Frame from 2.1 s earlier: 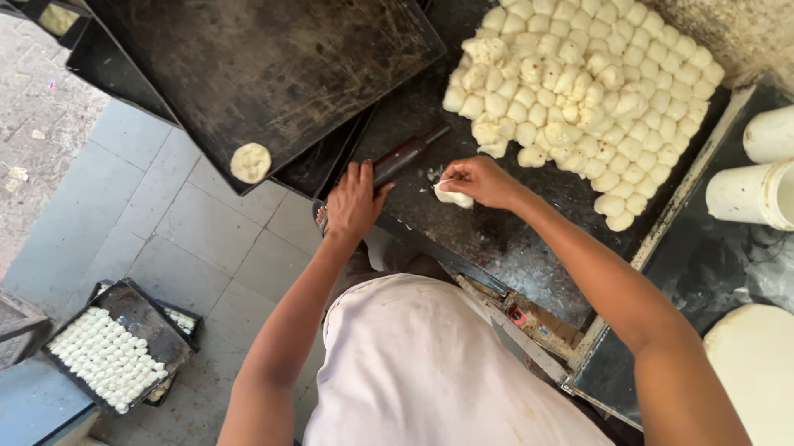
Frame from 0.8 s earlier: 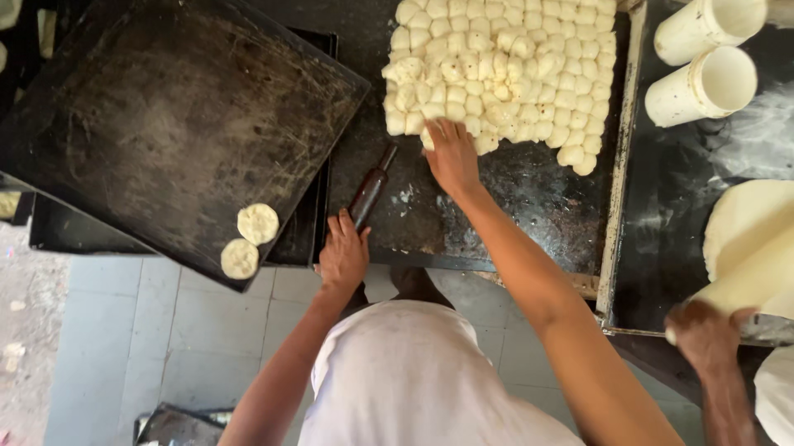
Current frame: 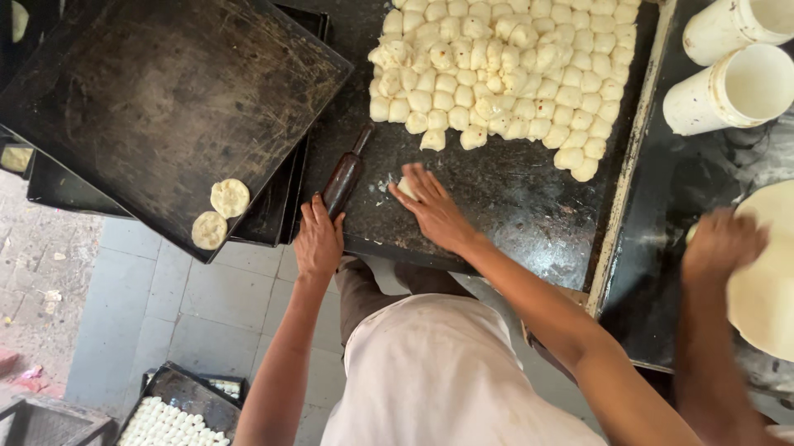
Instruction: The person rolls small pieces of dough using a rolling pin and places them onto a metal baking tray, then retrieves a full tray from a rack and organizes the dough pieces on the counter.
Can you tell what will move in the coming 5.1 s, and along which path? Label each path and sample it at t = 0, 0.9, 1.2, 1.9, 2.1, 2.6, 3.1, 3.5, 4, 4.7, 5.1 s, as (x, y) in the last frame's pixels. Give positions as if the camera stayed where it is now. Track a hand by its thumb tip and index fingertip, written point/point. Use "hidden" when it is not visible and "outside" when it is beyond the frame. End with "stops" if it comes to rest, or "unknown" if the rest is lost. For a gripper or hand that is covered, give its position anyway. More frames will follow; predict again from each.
dark wooden rolling pin: (342, 181) (371, 177) (395, 193) (352, 182) (355, 176) (361, 162) (356, 177) (355, 171) (362, 182) (391, 205) (363, 183)
small dough piece: (407, 188) (413, 199) (415, 203) (406, 213) (321, 195) (262, 157) stops
small dough piece: (433, 140) (433, 140) (433, 140) (433, 140) (433, 140) (433, 140) (428, 145) (420, 128) (413, 190) (408, 185) (401, 201)
left hand: (341, 213)/(313, 196) (376, 204)/(349, 184) (397, 204)/(370, 180) (354, 203)/(326, 189) (353, 210)/(330, 192) (354, 211)/(343, 194) (354, 200)/(328, 182) (355, 199)/(328, 182) (359, 201)/(331, 182) (383, 215)/(367, 181) (361, 203)/(335, 187)
right hand: (415, 200)/(397, 175) (405, 200)/(407, 176) (429, 147)/(427, 143) (399, 209)/(398, 202) (325, 188)/(323, 187) (251, 179)/(258, 171) (433, 158)/(431, 136) (418, 165)/(409, 145) (388, 233)/(402, 183) (432, 171)/(433, 154) (382, 191)/(383, 186)

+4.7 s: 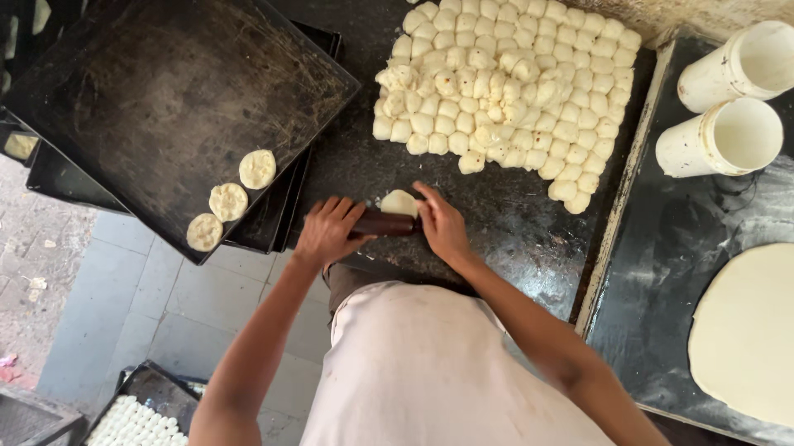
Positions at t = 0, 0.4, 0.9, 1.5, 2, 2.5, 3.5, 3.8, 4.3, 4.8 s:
dark wooden rolling pin: (381, 223) (356, 199) (352, 203) (357, 194) (359, 190) (360, 194) (354, 198) (365, 191) (366, 196) (358, 201)
small dough piece: (398, 204) (391, 220) (291, 138) stops
small dough piece: (401, 130) (401, 130) (401, 130) (420, 142) (412, 161) (404, 207) (404, 221) (215, 221) (181, 209) (181, 209)
left hand: (373, 232)/(359, 199) (352, 219)/(328, 202) (349, 222)/(329, 198) (352, 219)/(330, 197) (355, 211)/(331, 190) (363, 216)/(337, 194) (355, 221)/(331, 206) (355, 226)/(343, 214) (352, 234)/(342, 205) (348, 227)/(329, 200)
right hand: (423, 192)/(425, 175) (373, 209)/(375, 204) (301, 120)/(292, 123) (422, 159)/(416, 143) (415, 184)/(403, 166) (393, 233)/(397, 202) (387, 222)/(387, 215) (224, 230)/(218, 223) (205, 226)/(184, 224) (401, 141)/(395, 126)

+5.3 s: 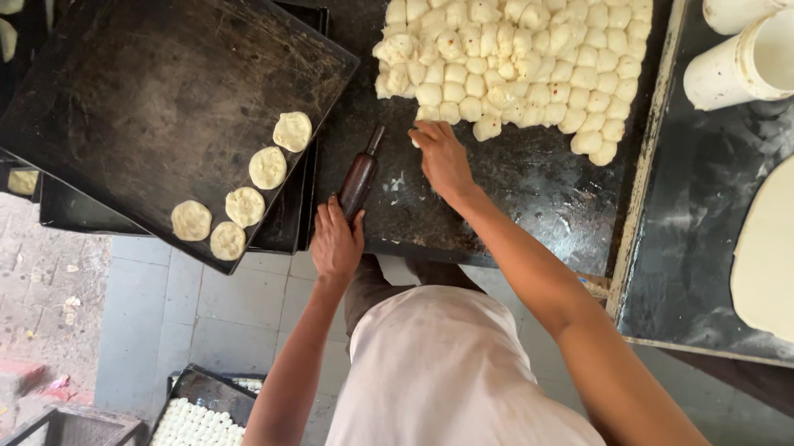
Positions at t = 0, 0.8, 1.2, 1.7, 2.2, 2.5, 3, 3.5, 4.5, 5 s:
dark wooden rolling pin: (357, 183) (360, 185) (387, 177) (411, 220) (367, 184) (381, 173) (378, 186) (361, 162) (398, 179) (416, 216)
small dough piece: (418, 138) (410, 191) (421, 186) (421, 186) (395, 213) (185, 188) (210, 181) stops
small dough piece: (428, 114) (428, 114) (428, 114) (428, 114) (428, 114) (428, 114) (428, 114) (431, 171) (437, 187) (437, 187)
left hand: (361, 208)/(331, 192) (365, 211)/(334, 196) (387, 204)/(359, 181) (405, 228)/(380, 197) (373, 206)/(347, 201) (374, 213)/(358, 201) (370, 218)/(352, 198) (365, 194)/(337, 178) (392, 199)/(365, 175) (408, 223)/(385, 193)
right hand: (427, 155)/(412, 138) (402, 217)/(402, 169) (422, 159)/(419, 149) (440, 171)/(439, 162) (386, 207)/(385, 203) (212, 201)/(215, 199) (280, 189)/(282, 179) (445, 174)/(437, 154) (437, 170)/(435, 151) (454, 172)/(456, 152)

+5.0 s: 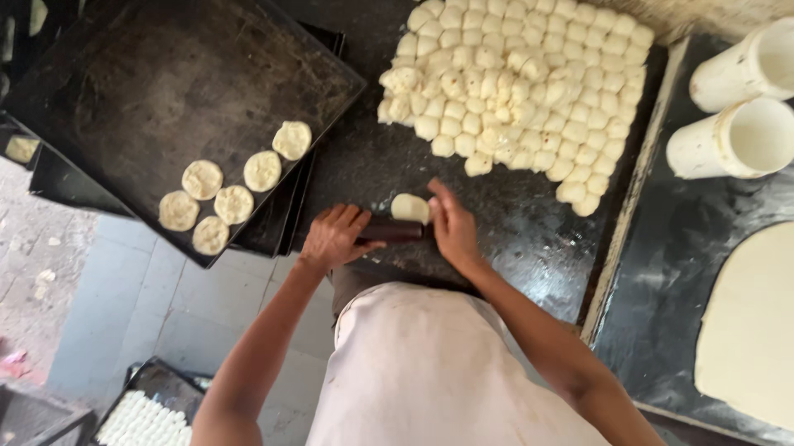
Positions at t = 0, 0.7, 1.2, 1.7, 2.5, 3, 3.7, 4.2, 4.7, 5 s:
dark wooden rolling pin: (390, 230) (365, 181) (357, 176) (348, 171) (350, 182) (375, 171) (347, 181) (348, 203) (348, 197) (360, 184)
small dough piece: (411, 208) (206, 132) (220, 136) stops
small dough piece: (443, 146) (443, 146) (425, 164) (406, 182) (402, 198) (397, 193) (370, 203) (250, 110) stops
small dough piece: (478, 164) (478, 164) (478, 164) (478, 164) (478, 164) (478, 164) (478, 164) (478, 164) (453, 158) (419, 187)
left hand: (381, 237)/(363, 203) (351, 215)/(337, 193) (340, 214)/(327, 198) (343, 197)/(317, 180) (354, 199)/(324, 180) (372, 199)/(347, 171) (349, 207)/(325, 190) (349, 216)/(330, 194) (343, 214)/(320, 190) (352, 208)/(327, 186)
right hand: (432, 192)/(437, 173) (224, 150)/(228, 152) (305, 157)/(308, 156) (411, 200)/(409, 180) (375, 235)/(391, 191) (411, 148)/(410, 141) (359, 195)/(361, 192) (261, 98)/(251, 90) (434, 154)/(439, 143) (433, 200)/(431, 173)

